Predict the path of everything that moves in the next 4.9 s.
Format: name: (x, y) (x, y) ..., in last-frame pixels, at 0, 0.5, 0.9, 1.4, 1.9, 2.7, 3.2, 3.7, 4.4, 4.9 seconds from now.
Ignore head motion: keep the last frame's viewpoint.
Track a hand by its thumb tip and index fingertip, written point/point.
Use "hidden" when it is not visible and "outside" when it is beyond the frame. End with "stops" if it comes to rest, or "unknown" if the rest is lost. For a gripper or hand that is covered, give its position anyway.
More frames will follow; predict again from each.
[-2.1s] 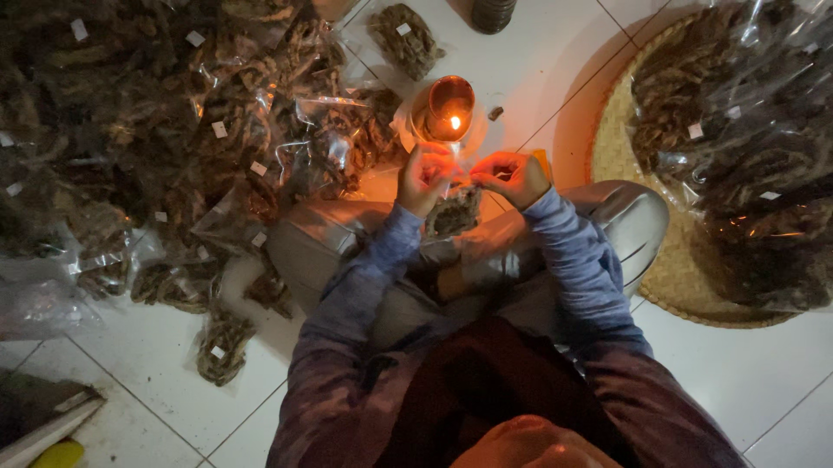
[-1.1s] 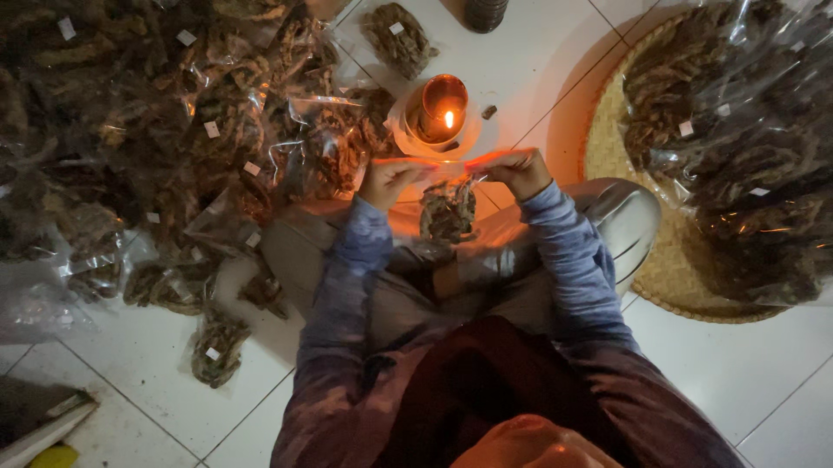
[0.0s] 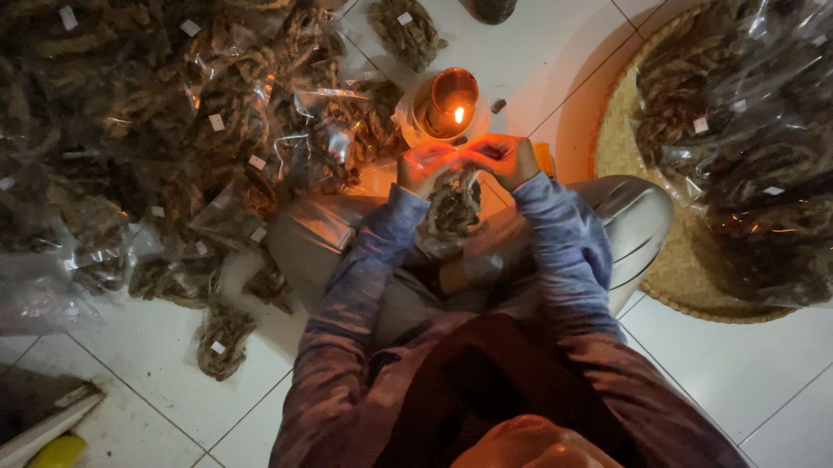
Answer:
clear plastic bag of brown dried strips: (456, 202) (454, 186) (457, 178) (455, 177) (453, 174) (453, 170) (450, 169) (449, 168) stops
left hand: (451, 155)/(453, 150) (447, 132)/(448, 130) (454, 127)/(454, 125) (448, 129)/(448, 127) (441, 134)/(442, 132) (433, 137)/(438, 136) (428, 138)/(436, 137) (425, 140)/(431, 138) (419, 140)/(426, 137) (416, 140)/(424, 139)
right hand: (469, 157)/(466, 154) (464, 130)/(464, 128) (468, 125)/(469, 123) (464, 125)/(468, 123) stops

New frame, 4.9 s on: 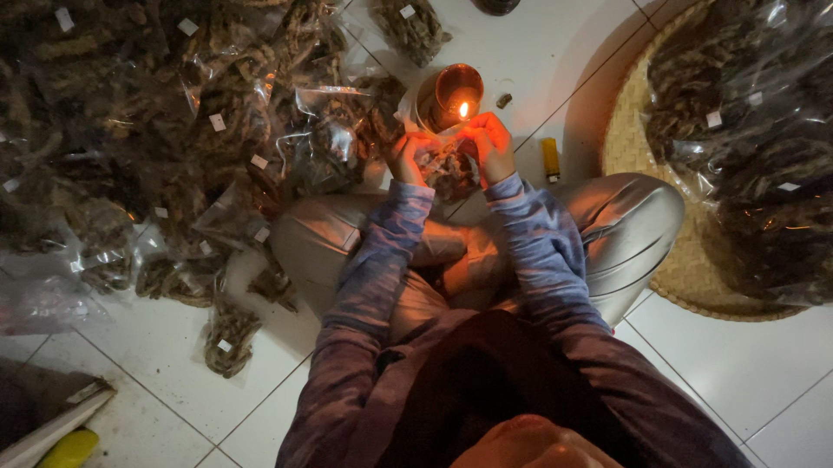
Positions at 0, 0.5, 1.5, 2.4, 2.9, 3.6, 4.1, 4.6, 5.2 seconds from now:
clear plastic bag of brown dried strips: (448, 168) (449, 170) (457, 174) (465, 171) (469, 161) (469, 158) (470, 158) stops
left hand: (420, 138)/(428, 137) (418, 142)/(424, 139) (432, 147)/(441, 149) (441, 141)/(448, 142) (460, 137)/(454, 133) stops
right hand: (468, 126)/(468, 125) (467, 129)/(465, 129) (496, 122)/(486, 132) (479, 134)/(480, 135) (487, 125)/(488, 128) (492, 122)/(491, 126) (494, 122)/(494, 126) (499, 120)/(498, 127) (507, 119)/(508, 128)

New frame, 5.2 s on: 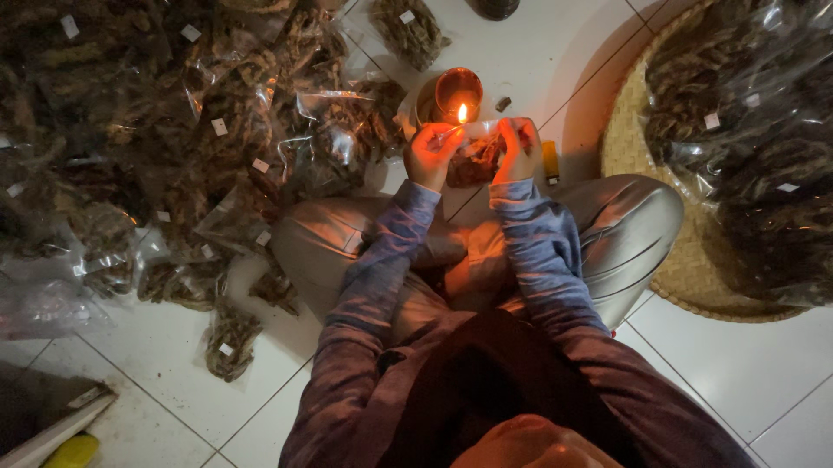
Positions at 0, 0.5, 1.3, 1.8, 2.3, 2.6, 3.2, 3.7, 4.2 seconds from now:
right hand: (506, 120)/(508, 129) (513, 120)/(516, 132) (524, 120)/(523, 129) (524, 120)/(524, 130) (526, 118)/(526, 127) (527, 118)/(526, 128) (529, 120)/(528, 129) stops

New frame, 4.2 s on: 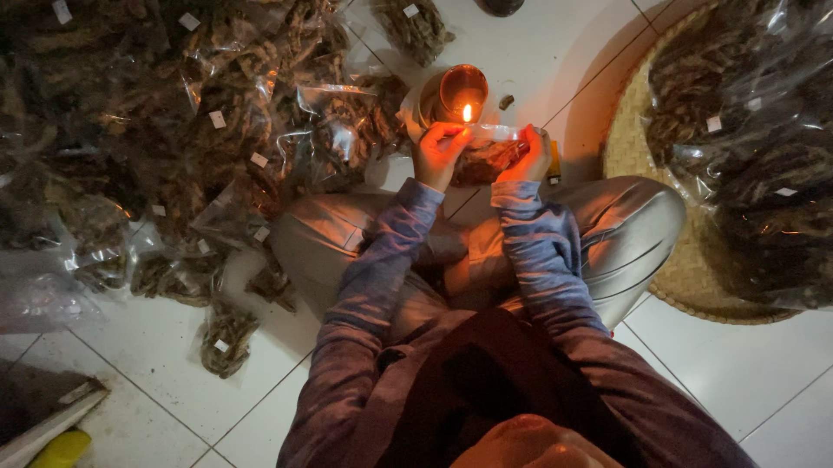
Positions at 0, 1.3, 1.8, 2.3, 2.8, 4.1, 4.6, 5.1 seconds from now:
clear plastic bag of brown dried strips: (491, 157) (491, 156) (489, 177) hidden hidden hidden hidden hidden
clear plastic bag of brown dried strips: (687, 118) (687, 118) (687, 118) (687, 118) (687, 118) (708, 70) (508, 189) (498, 228)
left hand: (467, 135)/(464, 132) (470, 146)/(462, 144) (488, 174)/(483, 169) (146, 90)/(114, 83) (419, 105)/(415, 91) (437, 133)/(429, 120) (512, 226)/(509, 184) (485, 257)/(513, 220)
right hand: (534, 123)/(528, 133) (537, 124)/(542, 125) (509, 171)/(514, 167) (589, 168)/(594, 164) (706, 163)/(724, 153) (739, 78)/(774, 68) (562, 184)/(554, 157) (574, 274)/(540, 237)

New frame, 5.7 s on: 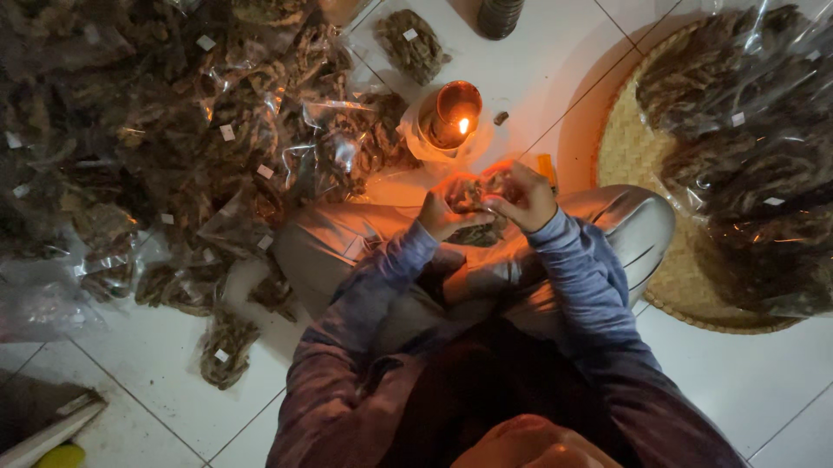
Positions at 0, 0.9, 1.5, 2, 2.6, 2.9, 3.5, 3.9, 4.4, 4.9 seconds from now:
left hand: (488, 221)/(482, 183) (490, 239)/(489, 196) (484, 238)/(496, 196) (488, 234)/(501, 193) (484, 240)/(489, 184) (483, 240)/(496, 184) (486, 222)/(492, 192) (485, 202)/(486, 176) (476, 184)/(479, 166) (463, 175)/(479, 176)
right hand: (485, 203)/(492, 174) (529, 197)/(522, 189) (548, 181)/(535, 170) (523, 192)/(512, 187) (555, 157)/(554, 149) (535, 173)/(534, 166) (496, 178)/(492, 173) (510, 197)/(500, 182) (499, 200)/(487, 173) (502, 191)/(508, 182)

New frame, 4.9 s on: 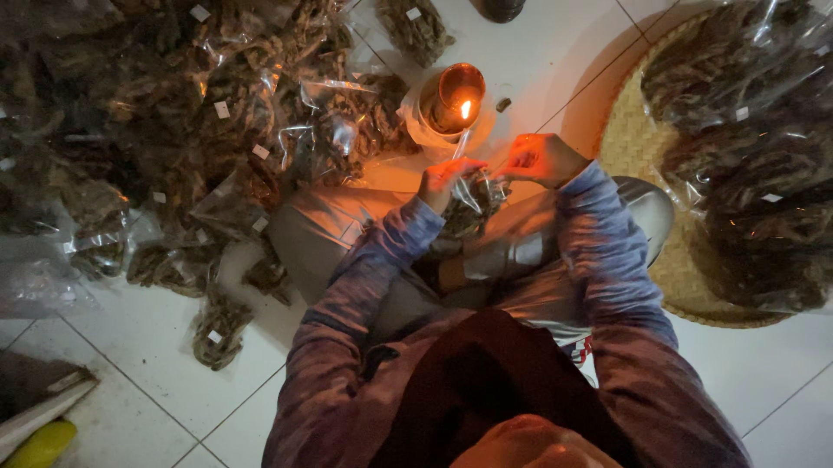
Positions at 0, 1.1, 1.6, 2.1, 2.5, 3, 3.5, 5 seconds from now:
clear plastic bag of brown dried strips: (471, 203) (465, 206) (455, 203) (454, 201) (455, 208) (460, 213) (459, 208) (463, 178)
left hand: (461, 161)/(478, 163) (462, 159)/(467, 154) (433, 153)/(449, 149) (446, 154)/(436, 143) (452, 155)/(453, 147) (455, 161)/(458, 153) (456, 156)/(457, 151) (457, 129)/(456, 125)
right hand: (500, 178)/(507, 169) (484, 163)/(492, 150) (498, 155)/(492, 152) (498, 151)/(486, 151) (491, 155)/(483, 147) (477, 167)/(472, 158) (471, 156)/(469, 156) (473, 126)/(480, 128)

